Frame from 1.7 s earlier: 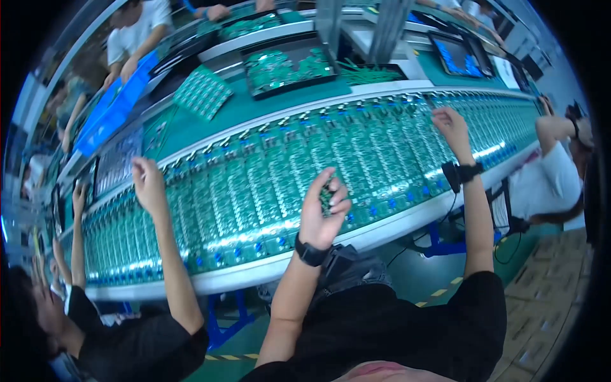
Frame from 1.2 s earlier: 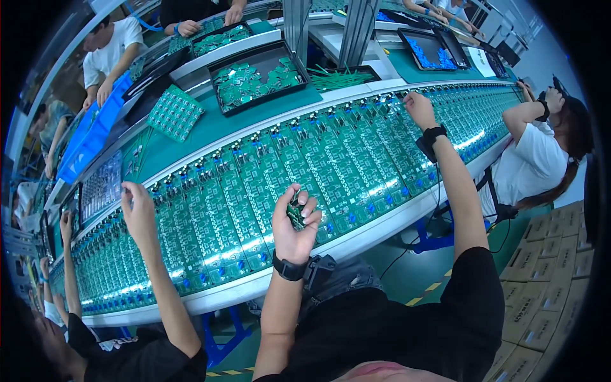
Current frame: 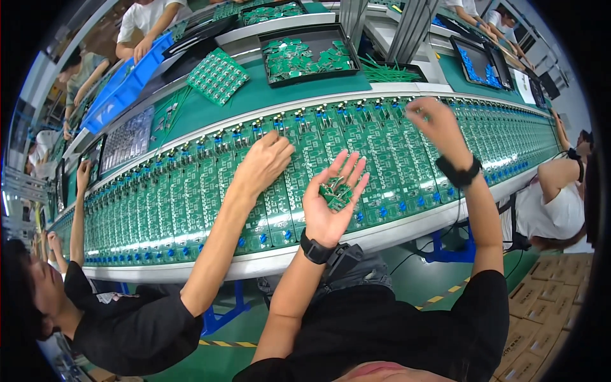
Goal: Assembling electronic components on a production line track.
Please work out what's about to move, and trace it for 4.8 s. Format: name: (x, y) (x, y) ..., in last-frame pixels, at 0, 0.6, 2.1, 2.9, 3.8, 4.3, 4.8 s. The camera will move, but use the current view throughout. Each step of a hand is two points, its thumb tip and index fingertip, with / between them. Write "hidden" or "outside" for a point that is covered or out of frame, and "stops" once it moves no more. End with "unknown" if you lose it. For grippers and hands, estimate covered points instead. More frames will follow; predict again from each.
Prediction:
handful of small green circuit boards: (335, 193) (338, 195) (331, 198) (331, 200) (350, 181) (357, 172) (336, 188)
small green circuit board: hidden (341, 182) (441, 104) (440, 102) hidden hidden hidden
left hand: (326, 171)/(343, 153) (325, 171)/(346, 157) (324, 174)/(332, 178) (324, 177)/(329, 182) (340, 159)/(352, 165) (349, 151)/(359, 155) (341, 166)/(344, 168)
right hand: (414, 120)/(413, 111) (357, 185)/(358, 176) (443, 108)/(442, 105) (441, 107)/(440, 106) (437, 93)/(441, 89) (436, 94)/(441, 88) (482, 134)/(480, 123)

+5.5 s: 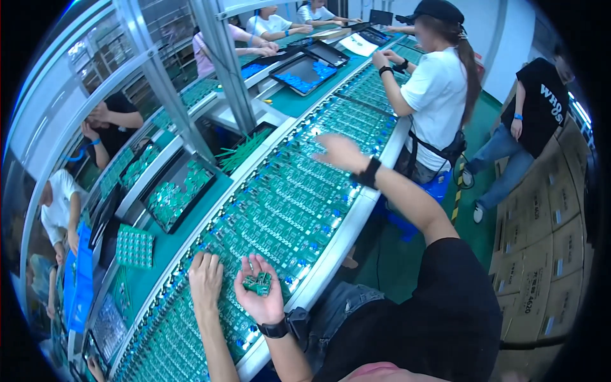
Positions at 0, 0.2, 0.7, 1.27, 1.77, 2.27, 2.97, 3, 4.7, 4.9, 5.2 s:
handful of small green circuit boards: (257, 283) (263, 277) (260, 288) (255, 283) (257, 285) (263, 286) (276, 289) stops
small green circuit board: hidden hidden hidden hidden hidden (266, 278) (270, 274) (270, 274) (316, 125) (314, 124) (311, 122)
left hand: (242, 269)/(246, 259) (246, 264)/(251, 251) (244, 270)/(247, 267) (245, 272)/(251, 273) (246, 271)/(250, 272) (249, 270)/(255, 270) (258, 269)/(266, 259) (258, 269)/(265, 259) (261, 270)/(268, 267) stops
right hand: (317, 161)/(321, 149) (287, 271)/(280, 254) (269, 292)/(264, 285) (267, 294)/(266, 290) (272, 294)/(270, 288) (278, 281)/(266, 272) (274, 272)/(268, 266) (274, 271)/(268, 266) (316, 127)/(316, 124) stops

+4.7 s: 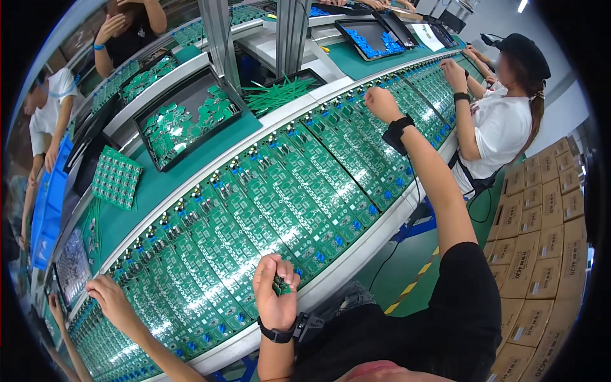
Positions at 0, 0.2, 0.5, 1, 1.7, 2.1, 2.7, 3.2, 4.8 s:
small green circuit board: hidden hidden hidden hidden hidden (276, 263) (360, 101) (368, 92) (370, 99)
left hand: (269, 262)/(278, 260) (269, 262)/(277, 260) (270, 262)/(277, 261) (264, 262)/(272, 250) (261, 260)/(276, 242) (266, 260)/(281, 251) (271, 259)/(284, 261) (273, 259)/(284, 263) unknown
right hand: (367, 101)/(367, 98) (365, 99)/(366, 98) (363, 97)/(363, 94) (347, 104)/(351, 99) (293, 278)/(289, 272) (292, 281)/(288, 278) (363, 104)/(358, 99) (370, 96)/(367, 92) (371, 102)/(369, 99)

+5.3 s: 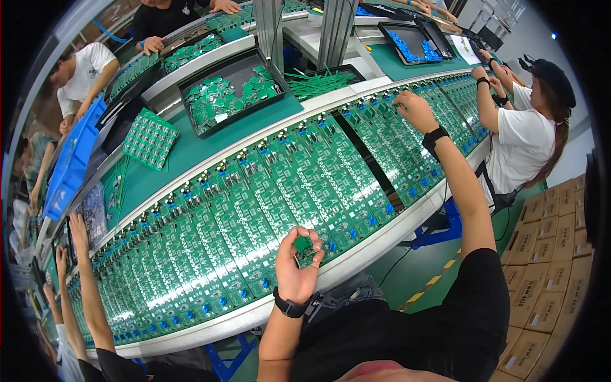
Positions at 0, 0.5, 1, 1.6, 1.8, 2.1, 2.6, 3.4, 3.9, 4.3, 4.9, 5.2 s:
handful of small green circuit boards: (304, 249) (302, 249) (302, 249) (303, 250) (305, 250) (304, 249) (310, 245) (310, 246) (311, 244) (314, 245) stops
small green circuit board: (395, 103) (395, 103) (394, 102) (390, 98) (390, 99) (388, 93) (393, 92) (386, 93) (386, 92) (388, 94) (389, 95) hidden
right hand: (401, 107)/(397, 103) (399, 105)/(396, 101) (399, 104)/(396, 101) (396, 103)/(391, 101) (394, 103)/(391, 101) (391, 99)/(390, 98) (393, 95)/(392, 93) (387, 95)/(389, 97) (388, 96)/(389, 96) (389, 96)/(390, 97) (391, 99)/(391, 100) (387, 126)/(392, 121)

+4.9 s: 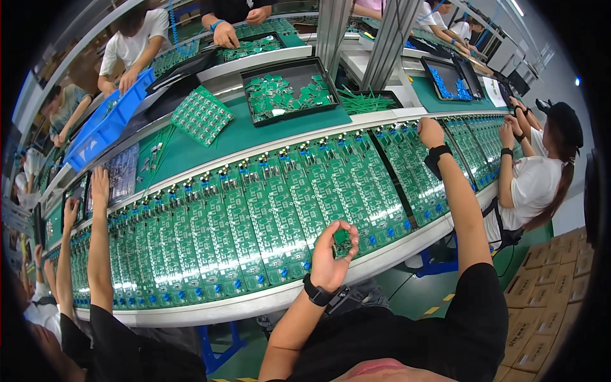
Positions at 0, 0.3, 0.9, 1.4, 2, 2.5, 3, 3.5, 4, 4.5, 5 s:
handful of small green circuit boards: (342, 243) (341, 244) (342, 242) (343, 238) (352, 238) (352, 236) (342, 239) (345, 241) (360, 232) stops
large green circuit board panel: (424, 168) (424, 168) (404, 176) (372, 189) hidden hidden hidden hidden hidden hidden hidden
small shiny circuit board piece: hidden hidden hidden hidden hidden (286, 109) (407, 80) (485, 161) (491, 152) (502, 155) (513, 160)
left hand: (336, 223)/(345, 230) (336, 225)/(344, 231) (338, 223)/(346, 229) (339, 218)/(347, 223) (345, 218)/(355, 223) (344, 219)/(351, 223) (340, 222)/(346, 225) (344, 219)/(348, 233) (359, 214)/(364, 226) stops
right hand: (422, 129)/(422, 130) (415, 152)/(420, 149) (394, 181)/(404, 169) (302, 131)/(296, 122) (293, 126)/(289, 119) (295, 123)/(294, 121) (408, 99)/(410, 98) (486, 157)/(485, 160) (490, 152)/(489, 152) (502, 155)/(502, 155) (512, 158)/(512, 161)

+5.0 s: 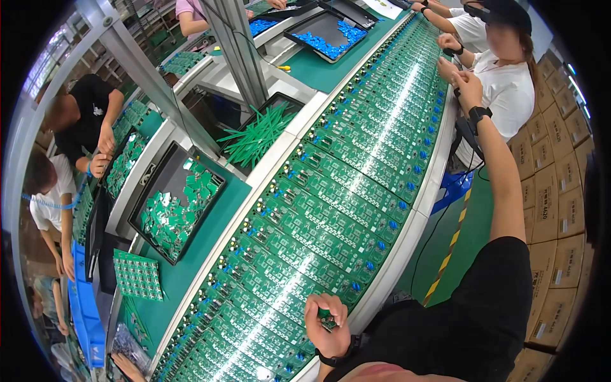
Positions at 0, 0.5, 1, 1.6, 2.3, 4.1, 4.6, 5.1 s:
handful of small green circuit boards: (327, 319) (329, 316) (324, 316) (332, 299) (339, 296) (343, 299) (344, 296) hidden
small green circuit board: hidden hidden hidden hidden (352, 293) (347, 110) (344, 113) (339, 113)
left hand: (311, 302)/(324, 308) (314, 300)/(324, 305) (309, 301)/(316, 304) (312, 290)/(319, 283) (316, 285)/(329, 260) (324, 282)/(346, 284) (327, 281)/(347, 284) unknown
right hand: (453, 74)/(454, 76) (456, 72)/(457, 71) (449, 74)/(451, 75) (439, 71)/(440, 64) (362, 290)/(353, 285) (353, 114)/(346, 107) (349, 116)/(344, 111) (344, 117)/(338, 114)

